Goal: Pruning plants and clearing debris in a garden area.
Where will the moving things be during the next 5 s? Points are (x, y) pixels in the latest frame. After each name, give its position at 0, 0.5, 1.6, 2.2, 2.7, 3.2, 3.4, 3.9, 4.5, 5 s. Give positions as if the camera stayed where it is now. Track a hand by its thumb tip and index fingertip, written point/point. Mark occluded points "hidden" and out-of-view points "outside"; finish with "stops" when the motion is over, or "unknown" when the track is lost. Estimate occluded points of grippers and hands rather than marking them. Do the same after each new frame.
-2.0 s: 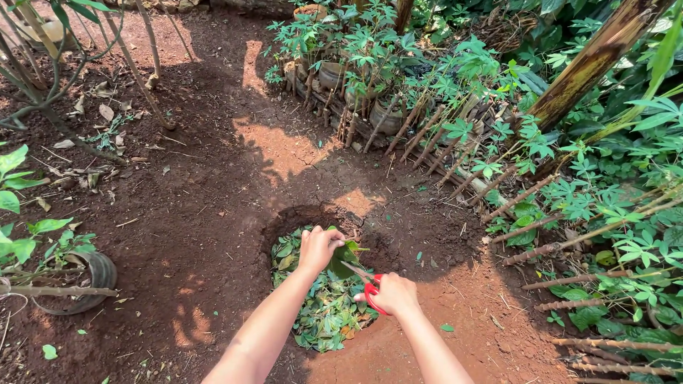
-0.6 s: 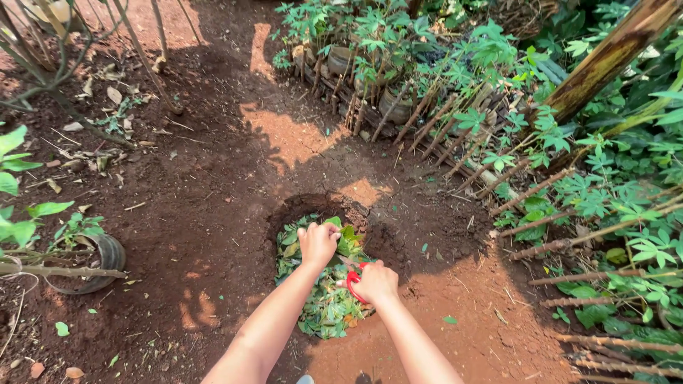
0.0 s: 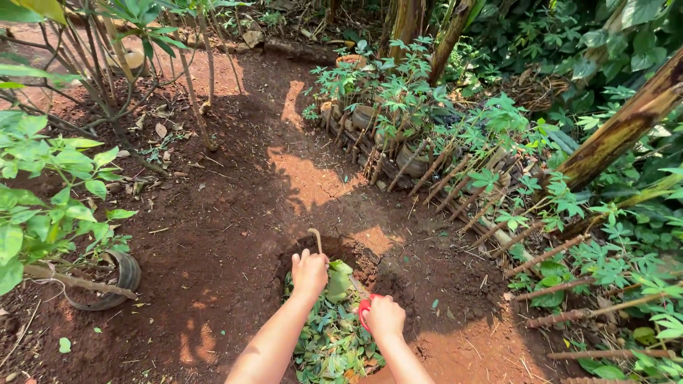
red-handled scissors: (365, 301) (369, 275) (364, 268) (374, 283) (383, 294) (382, 310) (391, 316) (404, 350) outside outside
green leaf with stalk: (318, 241) (306, 237) (352, 246) (340, 247) hidden hidden hidden hidden hidden hidden
left hand: (324, 266)/(325, 264) (320, 253)/(322, 249) (343, 255)/(343, 253) (341, 251)/(342, 243) (335, 274)/(326, 270) (323, 293)/(333, 258) (333, 304)/(334, 267) (346, 327)/(350, 284) (372, 378)/(390, 339) outside
right hand: (366, 310)/(377, 308) (352, 291)/(387, 276) (360, 282)/(377, 263) (376, 295)/(388, 285) (391, 299)/(398, 295) (367, 319)/(394, 320) (373, 325)/(410, 328) (383, 354)/(419, 369) outside outside

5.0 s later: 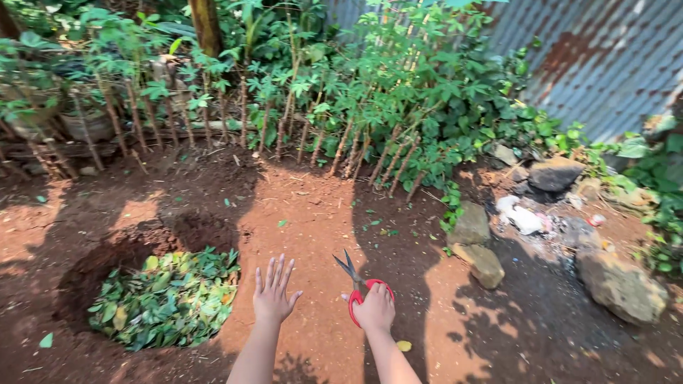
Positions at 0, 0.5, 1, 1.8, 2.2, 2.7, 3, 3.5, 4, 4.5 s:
red-handled scissors: (359, 284) (415, 302) (487, 355) outside outside outside outside outside outside outside
left hand: (306, 289)/(293, 256) (363, 296)/(354, 262) (433, 307)/(430, 270) (550, 357)/(558, 320) (585, 380)/(602, 348) outside outside outside outside outside
right hand: (344, 296)/(374, 286) (399, 312)/(430, 305) (476, 361)/(508, 368) outside outside outside outside outside outside outside

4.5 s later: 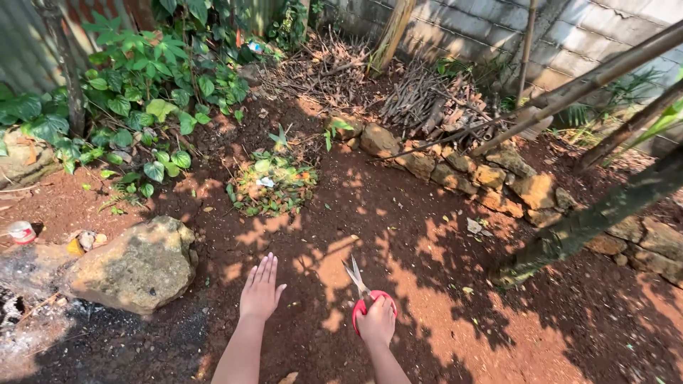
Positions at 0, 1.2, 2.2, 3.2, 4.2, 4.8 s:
red-handled scissors: (365, 293) (345, 201) (317, 152) (257, 113) (228, 105) (207, 115)
left hand: (284, 283)/(273, 256) (285, 214)/(267, 197) (264, 158)/(246, 144) (206, 107)/(186, 94) (180, 89)/(159, 79) (169, 123)/(152, 115)
right hand: (358, 309)/(381, 296) (342, 213)/(356, 201) (313, 156)/(325, 152) (253, 111)/(259, 115) (225, 107)/(228, 110) (209, 116)/(215, 115)

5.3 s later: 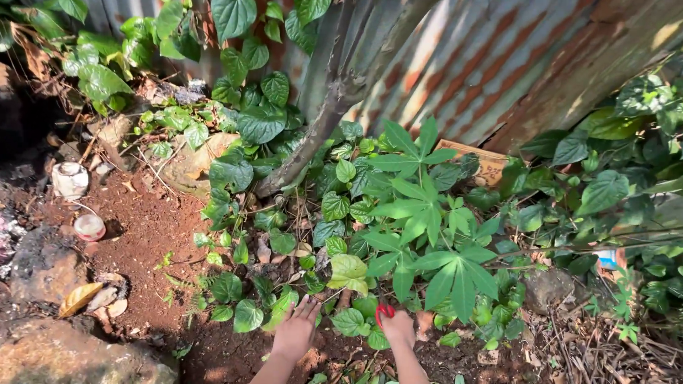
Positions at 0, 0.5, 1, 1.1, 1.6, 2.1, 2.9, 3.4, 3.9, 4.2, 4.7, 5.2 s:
red-handled scissors: (383, 308) (366, 312) (365, 324) (364, 324) (362, 330) (376, 336) (376, 357) outside outside outside outside outside
yellow-green leaf: (348, 273) (348, 273) (318, 295) (320, 295) (331, 297) (342, 299) (347, 273) stops
left hand: (314, 328)/(317, 303) (305, 321)/(311, 301) (317, 324)/(323, 305) (318, 323)/(323, 305) (328, 307)/(328, 299) (320, 323)/(319, 318) (323, 334)/(323, 329) (345, 373)/(343, 370) outside outside outside (330, 324)/(338, 315)
right hand: (379, 313)/(391, 319) (363, 322)/(375, 319) (368, 339)/(379, 328) (367, 340)/(379, 329) (363, 345)/(376, 333) (366, 334)/(378, 353) (365, 344)/(376, 367) outside outside outside outside outside

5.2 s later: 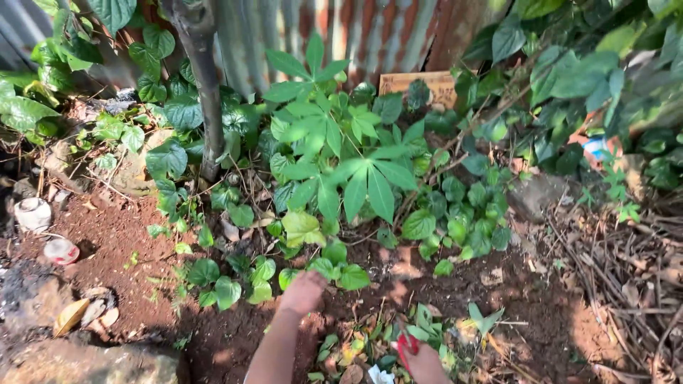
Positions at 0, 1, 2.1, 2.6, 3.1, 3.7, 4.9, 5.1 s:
red-handled scissors: (406, 341) (342, 282) (334, 287) (339, 294) (339, 285) (338, 274) outside outside
yellow-green leaf: (302, 228) (312, 223) (298, 265) (299, 264) (301, 271) (295, 269) hidden hidden
left hand: (315, 290)/(322, 280) (306, 249)/(309, 239) (297, 289)/(293, 288) (295, 290)/(292, 289) (296, 301)/(295, 300) (292, 300)/(289, 301) (309, 359)/(318, 348) (331, 373)/(347, 358)
right hand: (399, 344)/(407, 348) (343, 289)/(353, 284) (319, 280)/(340, 299) (325, 286)/(341, 309) (324, 273)/(343, 294) (326, 264)/(335, 277) outside outside

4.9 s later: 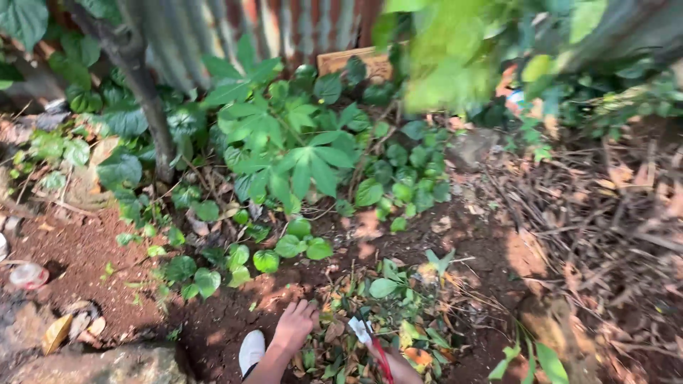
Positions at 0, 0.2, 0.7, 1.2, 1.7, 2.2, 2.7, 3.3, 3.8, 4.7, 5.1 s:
red-handled scissors: (376, 348) (383, 368) (411, 377) (418, 370) (432, 364) (428, 369) (427, 358) (428, 366) (422, 351) (420, 341) (425, 351)
yellow-green leaf: hidden hidden hidden (391, 308) (402, 306) (404, 308) (407, 305) (402, 269) (407, 280) (403, 281) (397, 293)
left hand: (308, 322)/(314, 312) (328, 327)/(338, 313) (351, 315)/(359, 308) (377, 313)/(386, 306) (386, 308)/(393, 303) (387, 306)/(391, 303) (392, 306)/(396, 302) (394, 298)/(395, 294) (392, 300)/(394, 297) (382, 302)/(383, 297) (377, 291)/(377, 287)
right hand: (370, 338)/(372, 351) (374, 351)/(379, 376) (406, 358)/outside (418, 346)/(412, 376) (427, 345)/(428, 368) (423, 348)/(421, 375) (420, 344)/(426, 372) (423, 346)/(421, 374) (415, 340)/(419, 358) (409, 350)/(437, 357) (416, 359)/(446, 367)

